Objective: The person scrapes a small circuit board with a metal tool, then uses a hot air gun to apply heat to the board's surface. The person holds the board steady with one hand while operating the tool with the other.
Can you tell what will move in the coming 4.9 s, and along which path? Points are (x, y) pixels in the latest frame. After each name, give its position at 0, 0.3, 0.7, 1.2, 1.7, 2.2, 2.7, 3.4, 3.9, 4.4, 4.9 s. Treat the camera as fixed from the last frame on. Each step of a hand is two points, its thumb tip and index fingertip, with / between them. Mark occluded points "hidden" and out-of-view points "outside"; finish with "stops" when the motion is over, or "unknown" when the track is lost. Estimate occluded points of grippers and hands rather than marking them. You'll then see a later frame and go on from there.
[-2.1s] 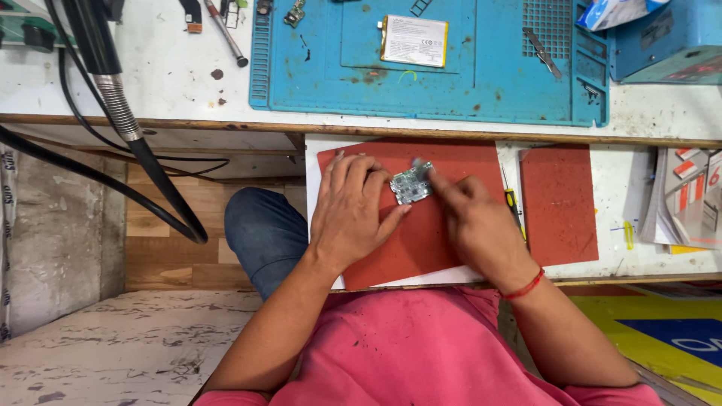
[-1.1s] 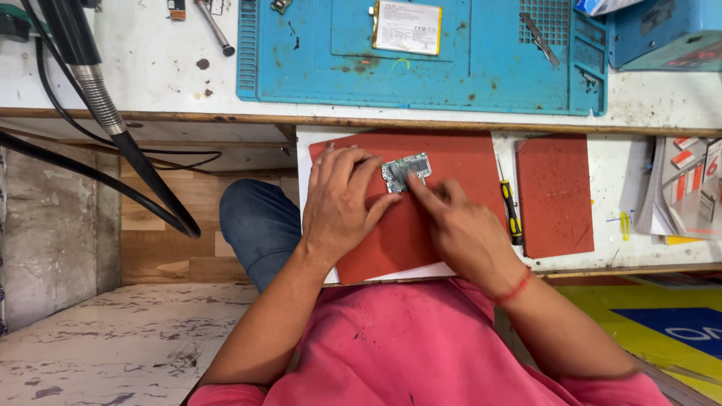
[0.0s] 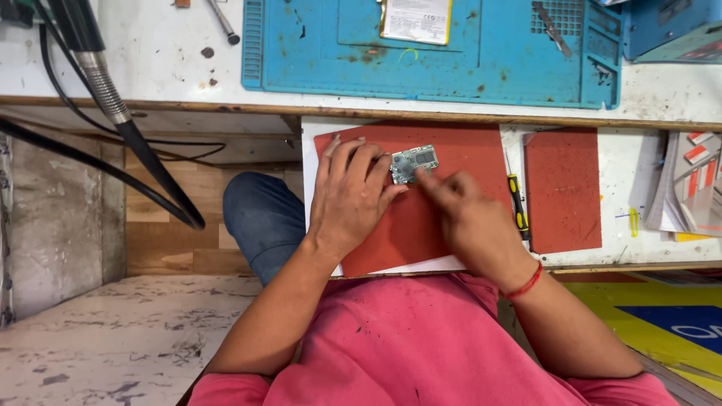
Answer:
teal and purple toothbrush: (435, 194) (448, 180) (444, 191) (443, 182) (443, 177) (437, 180) (425, 190) (441, 176) (439, 182) (443, 188) (445, 191)
right hand: (448, 203)/(422, 166) (457, 203)/(430, 161) (458, 200)/(435, 158) (452, 195)/(431, 157) (456, 199)/(427, 159) (444, 199)/(419, 161) (442, 203)/(409, 163) (450, 201)/(420, 165) (452, 202)/(419, 165) (455, 206)/(426, 174) (452, 201)/(425, 168)

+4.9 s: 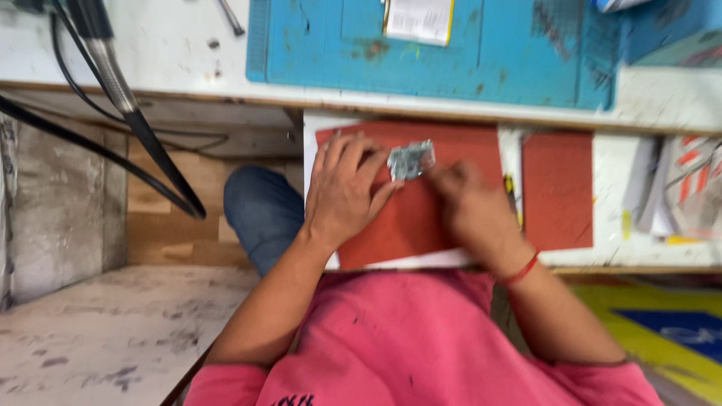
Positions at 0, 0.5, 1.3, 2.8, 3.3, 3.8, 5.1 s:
small green circuit board: (411, 160) (412, 173) (414, 168) (401, 186) (401, 186) (401, 186) (417, 200)
teal and purple toothbrush: (442, 187) (439, 187) (432, 205) (502, 198) stops
black hot air gun: (88, 17) (88, 17) (88, 17) (143, 63) (407, 206) (305, 251) (335, 261)
left hand: (397, 190)/(386, 155) (401, 196)/(387, 162) (398, 193)/(386, 159) (183, 74)/(155, 63) (404, 286)/(358, 249) (328, 223)/(329, 203) (347, 231)/(340, 210)
right hand: (450, 199)/(424, 166) (448, 206)/(422, 170) (445, 206)/(418, 172) (468, 212)/(508, 167) (423, 209)/(430, 184) (441, 200)/(438, 153) (427, 196)/(416, 166)

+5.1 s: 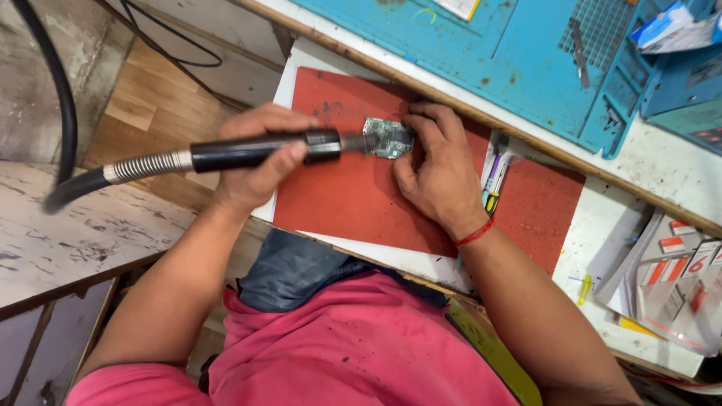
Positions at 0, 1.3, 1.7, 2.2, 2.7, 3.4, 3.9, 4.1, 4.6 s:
small green circuit board: (389, 138) (387, 91) (377, 106) (367, 123) (377, 115) (376, 111) (382, 116) (379, 115) (376, 116)
black hot air gun: (269, 150) (290, 142) (271, 134) (275, 156) (284, 157) (279, 149) (282, 152) (278, 145) (283, 156)
left hand: (305, 149)/(308, 128) (321, 150)/(321, 120) (310, 145)/(310, 118) (312, 156)/(312, 129) (316, 155)/(316, 125) (315, 150)/(314, 121) (316, 149)/(314, 123) (314, 146)/(312, 121) (316, 157)/(315, 130)
right hand: (408, 156)/(407, 119) (417, 139)/(413, 100) (414, 141)/(409, 106) (411, 149)/(402, 114) stops

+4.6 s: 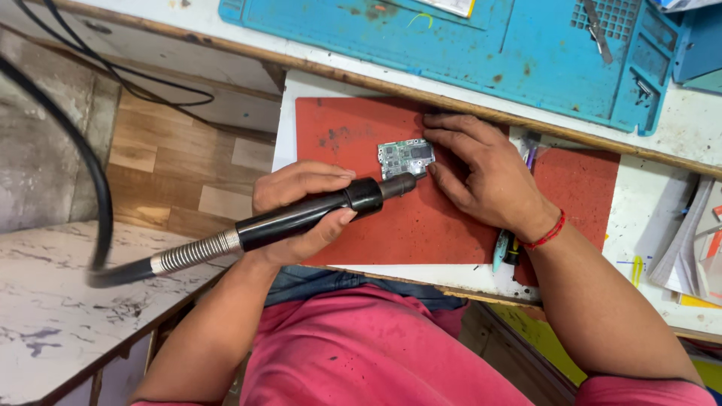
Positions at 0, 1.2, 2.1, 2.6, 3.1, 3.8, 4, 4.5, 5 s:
black hot air gun: (311, 213) (310, 210) (307, 212) (304, 214) (304, 213) (310, 220) (300, 202) (307, 209) (309, 209)

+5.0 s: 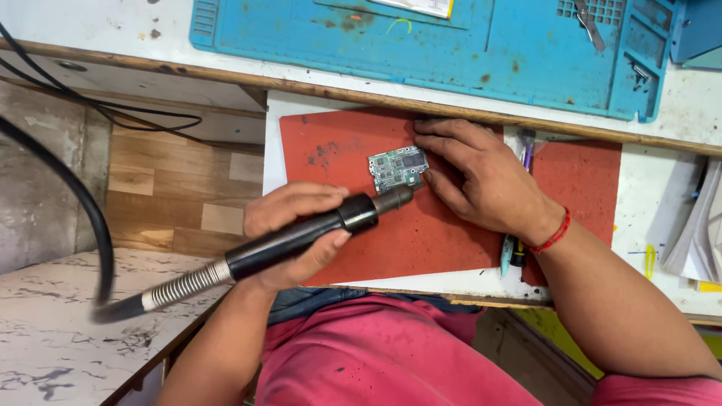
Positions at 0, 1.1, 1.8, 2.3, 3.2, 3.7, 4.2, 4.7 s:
black hot air gun: (303, 237) (284, 216) (289, 228) (288, 229) (282, 219) (287, 223) (287, 225) (294, 233)
left hand: (340, 226)/(331, 197) (325, 208)/(314, 181) (325, 214)/(315, 188) (326, 216)/(316, 189) (326, 215)/(312, 187) (328, 221)/(320, 190) (322, 216)/(314, 186) (329, 225)/(323, 195)

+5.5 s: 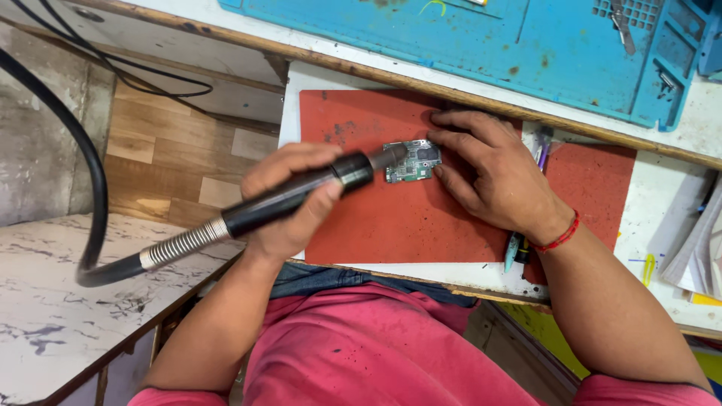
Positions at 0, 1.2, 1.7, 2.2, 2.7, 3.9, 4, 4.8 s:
black hot air gun: (300, 194) (300, 206) (292, 190) (285, 208) (308, 224) (310, 224) (308, 220) (305, 213)
left hand: (340, 184)/(332, 157) (334, 192)/(330, 165) (334, 189)/(328, 165) (322, 206)/(315, 176) (340, 214)/(329, 181) (346, 218)/(333, 184) (346, 214)/(334, 180) (352, 219)/(339, 185)

